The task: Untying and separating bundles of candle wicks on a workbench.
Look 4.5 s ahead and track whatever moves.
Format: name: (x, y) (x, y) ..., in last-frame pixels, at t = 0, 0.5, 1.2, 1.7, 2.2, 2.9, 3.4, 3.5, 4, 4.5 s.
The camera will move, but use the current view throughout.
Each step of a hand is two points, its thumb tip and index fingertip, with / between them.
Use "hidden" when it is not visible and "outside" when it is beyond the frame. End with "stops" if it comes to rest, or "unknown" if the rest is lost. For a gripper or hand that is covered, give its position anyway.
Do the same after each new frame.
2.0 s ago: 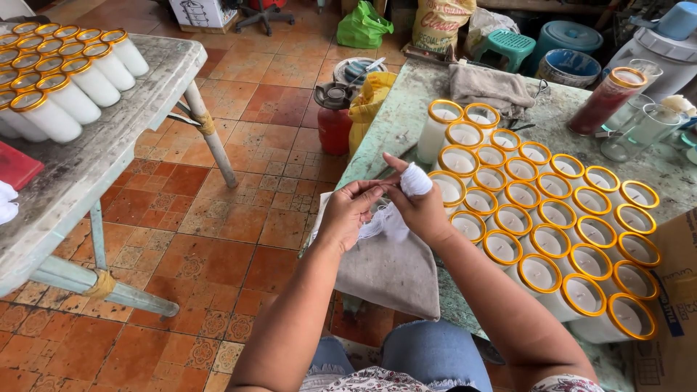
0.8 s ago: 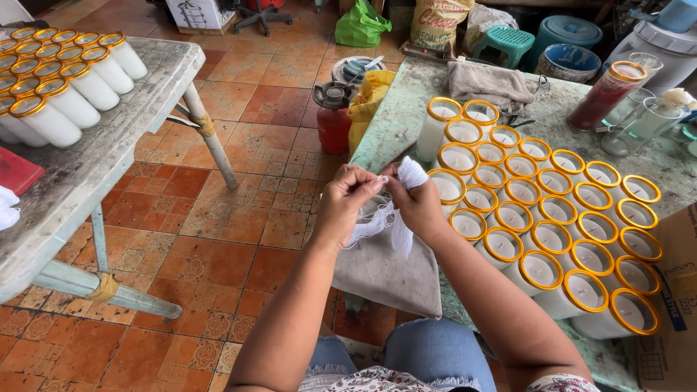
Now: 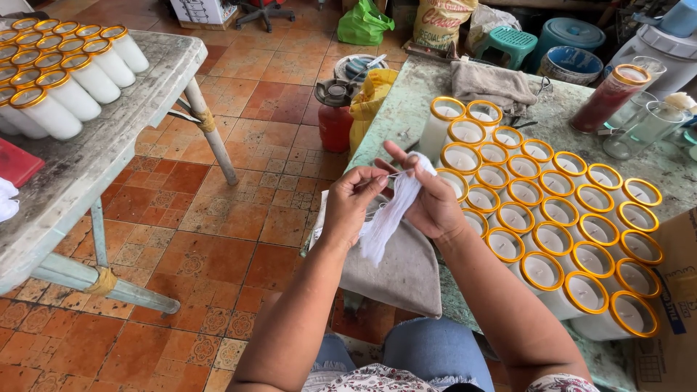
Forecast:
bundle of white candle wicks: (405, 192) (471, 159) (404, 200) (410, 202) (413, 201) (452, 184) (447, 191) (447, 193) (445, 194) (458, 198)
left hand: (390, 176)/(388, 172) (374, 191)/(374, 188) (380, 194)/(378, 191) (344, 173)/(344, 175) (360, 213)/(357, 214) (360, 255)/(361, 247) (384, 240)/(385, 240) (389, 241)/(387, 240) (378, 238)/(376, 239) (374, 243)/(372, 243)
right hand: (413, 165)/(407, 168) (496, 110)/(498, 83) (385, 202)/(378, 190) (384, 207)/(381, 199) (390, 186)/(388, 186) (431, 163)/(431, 160) (427, 170)/(428, 170) (427, 171)/(428, 171) (427, 174)/(428, 172) (454, 157)/(449, 163)

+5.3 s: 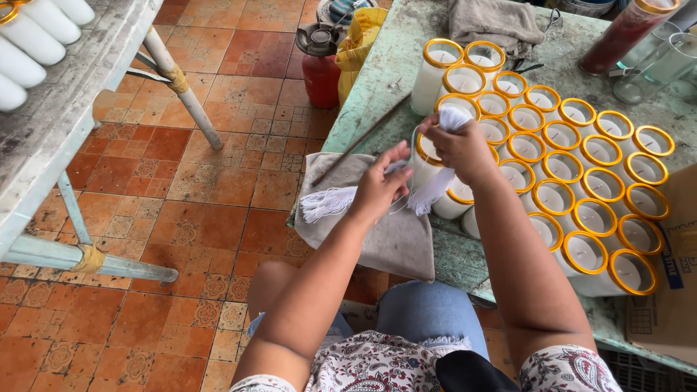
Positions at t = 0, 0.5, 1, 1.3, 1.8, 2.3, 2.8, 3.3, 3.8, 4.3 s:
bundle of white candle wicks: (448, 147) (441, 150) (440, 151) (440, 150) (463, 149) (413, 160) (400, 168) (380, 190) (397, 163) (389, 174)
left hand: (408, 170)/(402, 144) (351, 218)/(353, 217) (353, 219)/(351, 214) (368, 210)/(365, 209) (340, 194)/(337, 193) (304, 183)/(305, 181) (366, 165)/(364, 159) (360, 154)/(361, 156) (363, 158)/(362, 156) (357, 159)/(358, 159)
right hand: (424, 127)/(423, 127) (417, 134)/(416, 135) (418, 133)/(417, 136) (417, 133)/(416, 137) (456, 109)/(451, 120) (386, 144)/(382, 141) (363, 163)/(363, 162) (363, 163)/(365, 163) (368, 153)/(366, 155) (375, 148)/(373, 155)

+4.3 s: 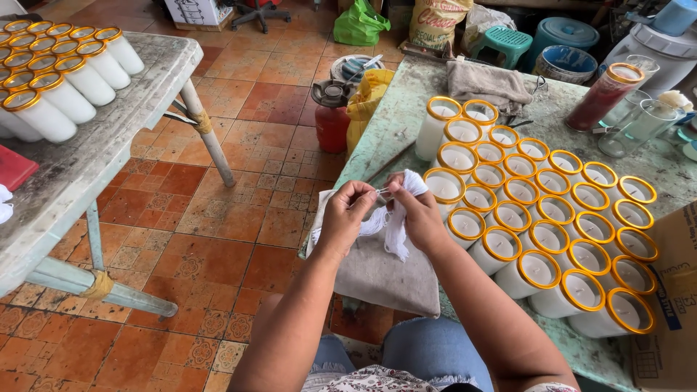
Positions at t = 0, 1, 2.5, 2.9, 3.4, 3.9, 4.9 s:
bundle of white candle wicks: (402, 207) (463, 168) (423, 185) (428, 182) stops
bundle of white candle wicks: (368, 225) (368, 225) (367, 196) (285, 206) (351, 199) (345, 218) (345, 218)
left hand: (374, 193)/(374, 193) (368, 196)/(368, 194) (363, 189)/(360, 180) (276, 195)/(277, 184) (349, 197)/(352, 189) (380, 192)/(390, 193) (365, 242)/(361, 241)
right hand: (390, 183)/(388, 190) (491, 120)/(494, 97) (395, 175)/(399, 168) (410, 159)/(412, 163) (405, 168)/(407, 168) (408, 162)/(408, 164) (413, 158)/(415, 161)

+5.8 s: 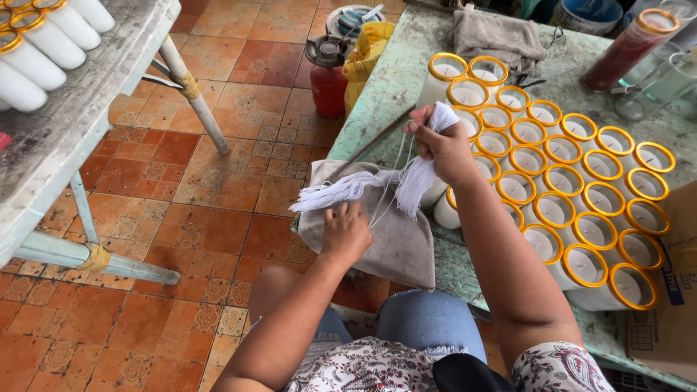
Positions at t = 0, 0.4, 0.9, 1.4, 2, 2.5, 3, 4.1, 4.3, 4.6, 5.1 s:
bundle of white candle wicks: (429, 150) (458, 137) (385, 169) (393, 176) (380, 190) (388, 171) (391, 178) (419, 148) (417, 150) stops
bundle of white candle wicks: (343, 189) (343, 189) (343, 189) (343, 189) (343, 189) (343, 189) (343, 189) (341, 188) (340, 179) (337, 158) (343, 153)
left hand: (363, 233)/(361, 230) (323, 213)/(321, 213) (349, 160)/(357, 147) (362, 160)/(361, 158) (353, 158)/(350, 154) (358, 169)/(357, 170) (356, 166)/(356, 164) (383, 185)/(374, 169) (371, 167)/(363, 163) (353, 147)/(345, 143) (356, 142)/(352, 143)
right hand: (410, 126)/(412, 116) (436, 104)/(444, 87) (352, 167)/(352, 142) (371, 155)/(372, 141) (358, 165)/(362, 166) (361, 161)/(360, 164) (361, 162)/(365, 164) (401, 117)/(399, 89) (399, 123)/(398, 104) (394, 133)/(391, 130) (381, 145)/(385, 132)

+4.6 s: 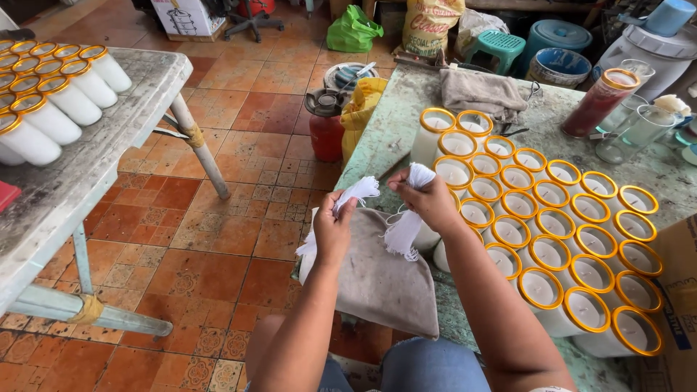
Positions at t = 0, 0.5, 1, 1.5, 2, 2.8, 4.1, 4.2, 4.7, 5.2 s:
bundle of white candle wicks: (414, 201) (414, 206) (414, 205) (411, 206) (417, 204) (418, 201) (439, 201) (440, 204) (440, 208) (419, 202)
bundle of white candle wicks: (339, 208) (345, 204) (356, 206) (356, 206) (335, 217) (304, 208) (342, 243) stops
left hand: (355, 199)/(347, 194) (358, 194)/(353, 195) (372, 199)/(366, 199) (371, 198)/(366, 199) (342, 208)/(340, 210) (304, 208)/(301, 194) (352, 267)/(354, 263) (351, 271)/(353, 266) (350, 268)/(351, 263) (392, 211)/(394, 197)
right hand: (394, 186)/(391, 183) (382, 198)/(386, 185) (387, 196)/(391, 190) (387, 193)/(390, 188) (400, 182)/(406, 181) (403, 181)/(406, 174) (423, 181)/(418, 173) (429, 177)/(422, 168) (430, 180)/(423, 166) (396, 197)/(392, 187)

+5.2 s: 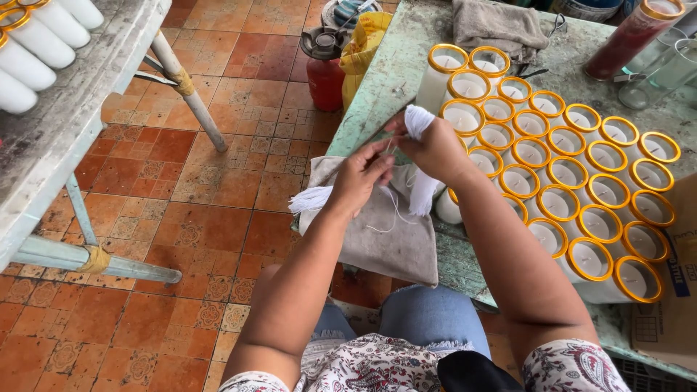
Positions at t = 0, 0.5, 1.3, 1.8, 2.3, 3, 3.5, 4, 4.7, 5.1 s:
bundle of white candle wicks: (421, 147) (431, 143) (432, 144) (433, 143) (444, 140) (457, 143) (398, 163) (407, 169) (394, 179) (407, 166)
left hand: (391, 156)/(394, 142) (348, 216)/(350, 213) (331, 226)/(332, 223) (350, 222)/(348, 222) (340, 210)/(338, 210) (290, 185)/(288, 184) (363, 161)/(365, 152) (377, 161)/(374, 156) (365, 147)/(360, 146) (370, 152)/(369, 151)
right hand: (397, 142)/(392, 130) (424, 127)/(417, 116) (425, 129)/(420, 116) (424, 129)/(419, 116) (431, 119)/(423, 108) (443, 107)/(455, 85) (366, 158)/(363, 136) (375, 161)/(383, 138) (374, 155)/(375, 155) (372, 154)/(376, 153)

